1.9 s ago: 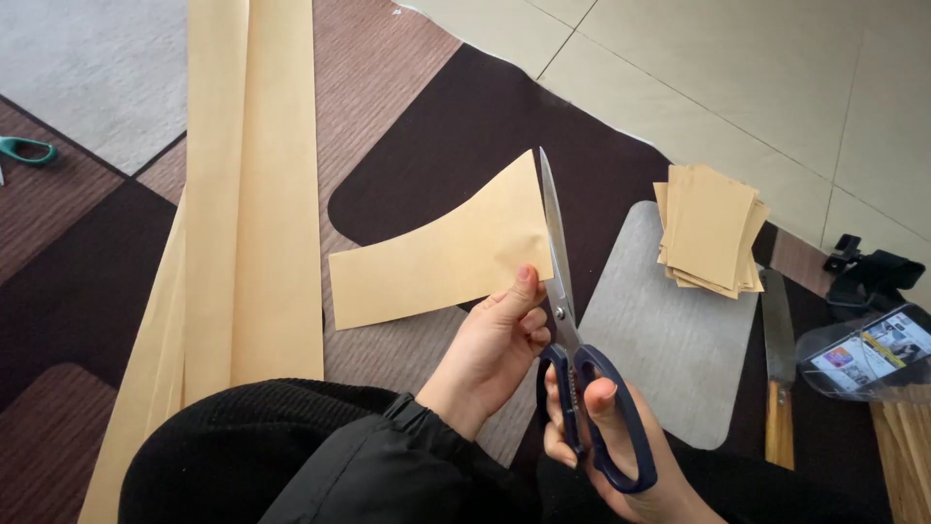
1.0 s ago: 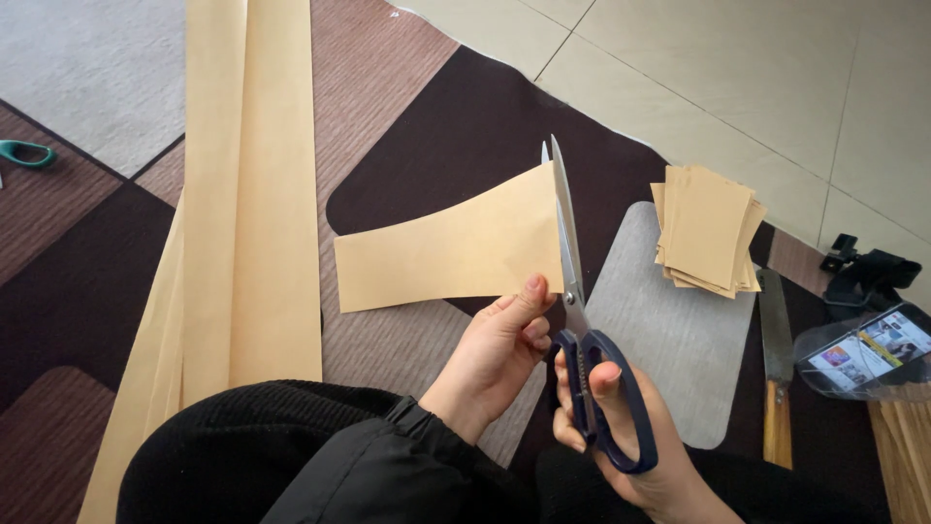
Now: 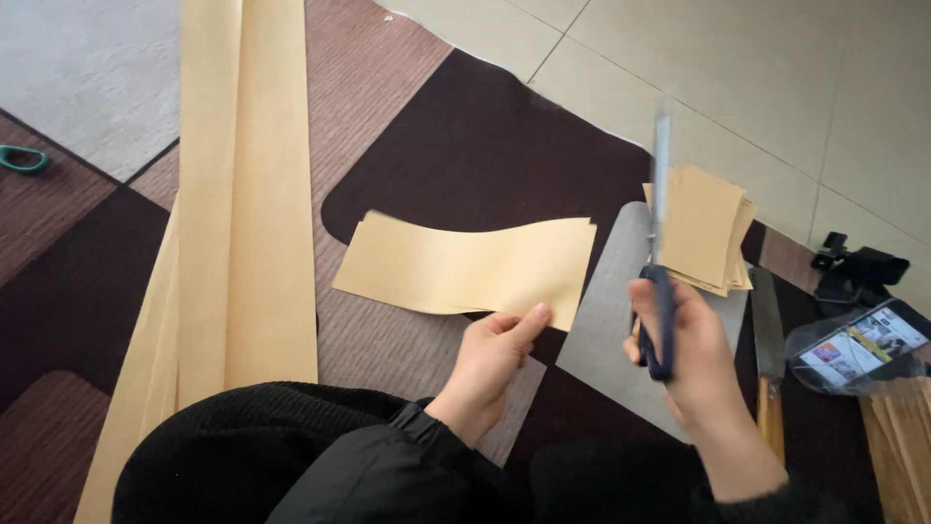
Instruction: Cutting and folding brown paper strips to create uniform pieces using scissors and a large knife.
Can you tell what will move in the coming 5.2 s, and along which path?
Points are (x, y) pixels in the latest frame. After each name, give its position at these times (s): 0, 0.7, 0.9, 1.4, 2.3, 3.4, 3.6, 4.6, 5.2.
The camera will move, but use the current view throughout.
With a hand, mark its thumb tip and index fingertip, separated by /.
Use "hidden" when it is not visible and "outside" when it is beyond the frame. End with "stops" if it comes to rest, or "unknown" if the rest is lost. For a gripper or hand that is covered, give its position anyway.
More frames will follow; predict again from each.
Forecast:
navy-handled scissors: (658, 269) (602, 366) stops
brown paper strip: (468, 268) (481, 303) (505, 285) (570, 310) (497, 277) (559, 345) (558, 348) (556, 294) (544, 314)
left hand: (547, 308)/(537, 335) (547, 366)/(545, 362) (553, 362)/(543, 321) (490, 363)/(514, 360) (470, 250)/(466, 228) (560, 329)/(563, 311) (561, 328)/(563, 314) (449, 246)/(465, 254) (492, 249)/(468, 265)
right hand: (635, 283)/(640, 298) (639, 285)/(632, 289) (650, 274)/(634, 276) (621, 284)/(608, 301) (580, 335)/(571, 321) (590, 290)/(586, 285) (588, 291)/(588, 286) (660, 265)/(647, 269) (660, 269)/(668, 266)

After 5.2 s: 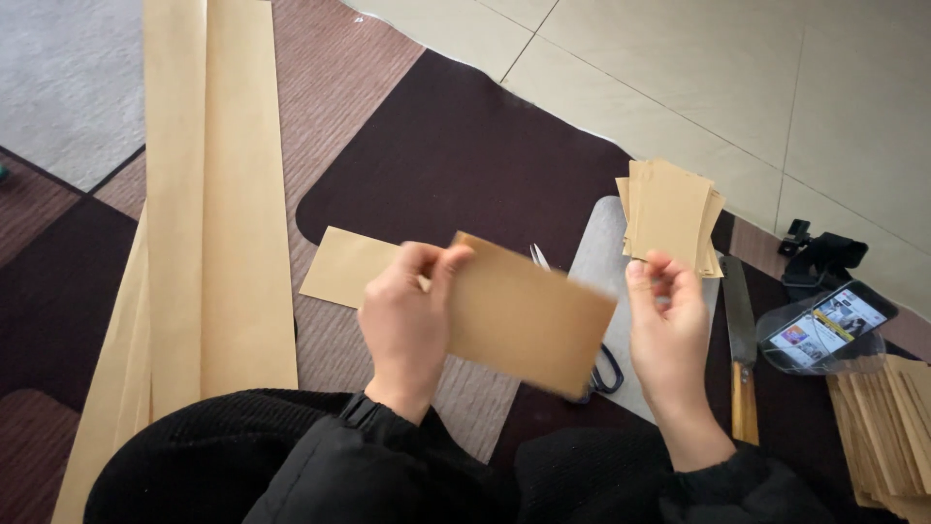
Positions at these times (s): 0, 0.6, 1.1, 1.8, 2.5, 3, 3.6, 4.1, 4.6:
navy-handled scissors: (602, 370) (602, 370) (602, 370) (566, 329) (619, 269) (581, 365) (571, 369) (566, 365) (554, 363)
brown paper strip: (524, 314) (548, 369) (584, 299) (484, 307) (466, 294) (404, 281) (412, 283) (469, 289) (460, 289)
left hand: (470, 252)/(448, 269) (545, 318)/(509, 313) (498, 275)/(468, 282) (438, 241)/(458, 243) (416, 234)/(436, 264) (340, 223)/(364, 258) (353, 220)/(368, 259) (428, 225)/(442, 251) (417, 219)/(432, 245)
right hand: (635, 265)/(643, 263) (581, 281)/(581, 305) (677, 255)/(659, 274) (571, 358)/(586, 361) (633, 298)/(599, 302) (669, 402)/(573, 428) (656, 401)/(573, 439) (654, 417)/(542, 419) (642, 413)/(555, 442)

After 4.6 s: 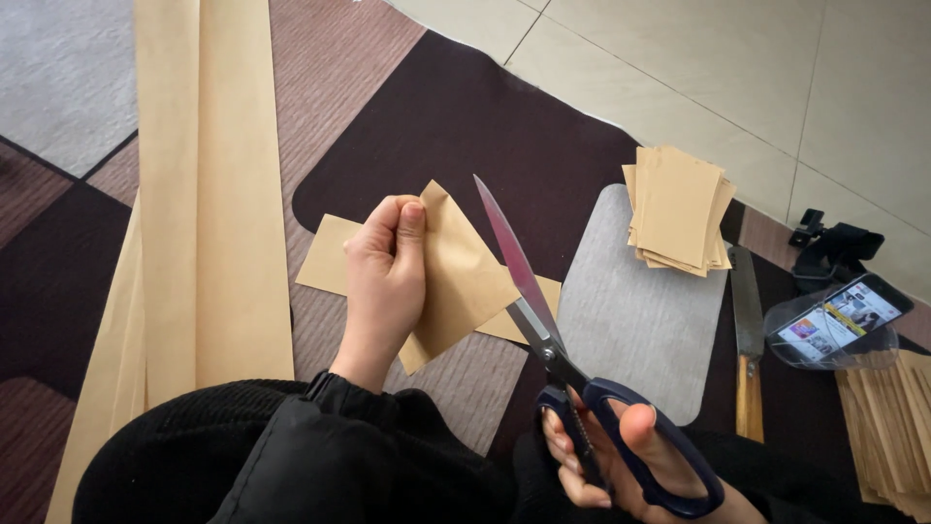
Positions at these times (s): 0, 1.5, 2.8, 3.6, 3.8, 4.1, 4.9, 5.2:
navy-handled scissors: (554, 358) (553, 381) (652, 289) (599, 319) stops
brown paper strip: (458, 279) (435, 369) (440, 323) (489, 267) (478, 265) (539, 223) (672, 203) (672, 203)
left hand: (414, 207)/(429, 234) (462, 334)/(452, 341) (456, 287)/(459, 286) (459, 232)/(459, 231) (448, 234)/(433, 238) (449, 250)/(445, 243) (461, 257)/(450, 246) (448, 257)/(438, 245)
right hand: (645, 411)/(555, 437) (647, 406)/(550, 458) (638, 305)/(630, 324) (607, 263)/(588, 272) (559, 303)/(554, 287) (622, 273)/(622, 263) (668, 243)/(679, 242) (526, 301)/(530, 272)

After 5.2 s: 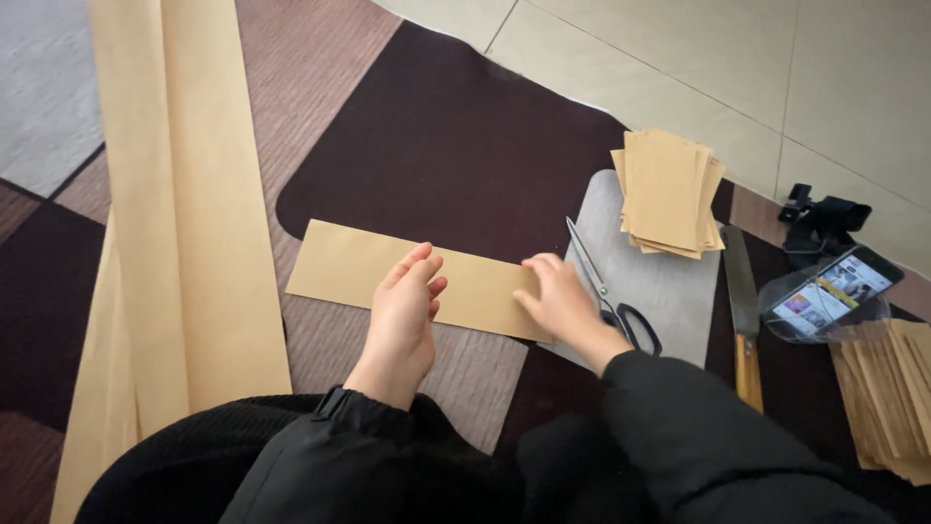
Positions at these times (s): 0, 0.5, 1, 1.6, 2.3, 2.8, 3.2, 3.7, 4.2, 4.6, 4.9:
brown paper strip: (444, 284) (428, 285) (425, 293) (564, 275) (577, 342) (611, 399) (612, 403) hidden hidden (633, 316) (563, 301)
left hand: (439, 259)/(427, 246) (440, 280)/(399, 280) (426, 272)/(385, 302) (484, 258)/(479, 252) (495, 261)/(487, 244) (533, 293)/(523, 291) (533, 292)/(525, 291) (529, 292)/(526, 290) (538, 310)/(530, 303) (513, 277)/(497, 279) (423, 239)/(436, 238)
right hand: (520, 295)/(523, 266) (518, 316)/(524, 269) (535, 317)/(532, 310) (583, 290)/(566, 276) (566, 281)/(575, 239) (551, 274)/(552, 259) (554, 272)/(550, 266) (557, 271)/(551, 266) (565, 264)/(563, 268) (674, 222)/(673, 219) (630, 238)/(623, 238)

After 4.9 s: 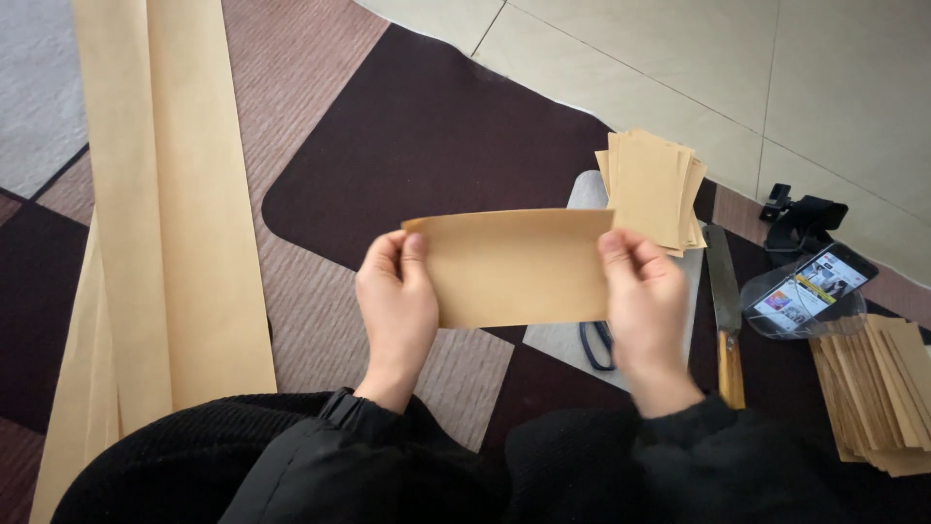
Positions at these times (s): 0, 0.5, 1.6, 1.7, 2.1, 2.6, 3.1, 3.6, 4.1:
large wooden-handled knife: (726, 314) (726, 314) (726, 314) (726, 314) (726, 314) (726, 314) (726, 314) (731, 322) (812, 253)
brown paper strip: (512, 268) (509, 267) (541, 359) (539, 356) (516, 337) (512, 348) (467, 256) (424, 343) (407, 296)
left hand: (409, 236)/(422, 235) (404, 219)/(412, 244) (513, 301)/(479, 302) (509, 301)/(478, 300) (509, 292)/(494, 290) (496, 293)/(467, 285) (438, 248)/(441, 242) (376, 237)/(388, 242) (330, 226)/(359, 230)
right hand: (612, 233)/(606, 233) (617, 238)/(610, 242) (563, 250)/(576, 282) (561, 250)/(573, 282) (521, 288)/(538, 292) (531, 295)/(585, 305) (698, 289)/(694, 299) (708, 366)/(712, 372) (778, 315)/(842, 287)

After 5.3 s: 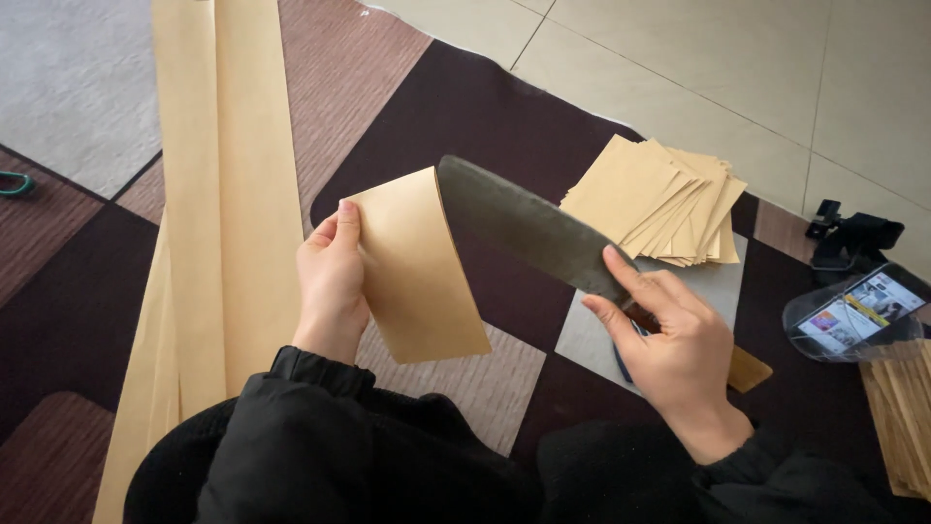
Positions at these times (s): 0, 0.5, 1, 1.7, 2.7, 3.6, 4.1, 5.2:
large wooden-handled knife: (582, 259) (576, 261) (566, 281) (585, 270) (568, 285) (579, 302) (521, 359) hidden
brown paper strip: (416, 268) (417, 265) (462, 292) (496, 273) (483, 280) (472, 276) (469, 268) (563, 201)
left hand: (347, 200)/(371, 212) (347, 198)/(369, 207) (434, 219)/(445, 234) (455, 251)/(459, 257) (442, 259)/(444, 266) (430, 254)/(434, 264) (430, 258)/(440, 271) (555, 182)/(539, 170)
right hand: (588, 301)/(610, 252) (586, 303)/(607, 253) (568, 318)/(578, 270) (584, 302)/(595, 269) (565, 310)/(573, 280) (570, 318)/(574, 291) (548, 315)/(546, 300) (741, 215)/(738, 228)

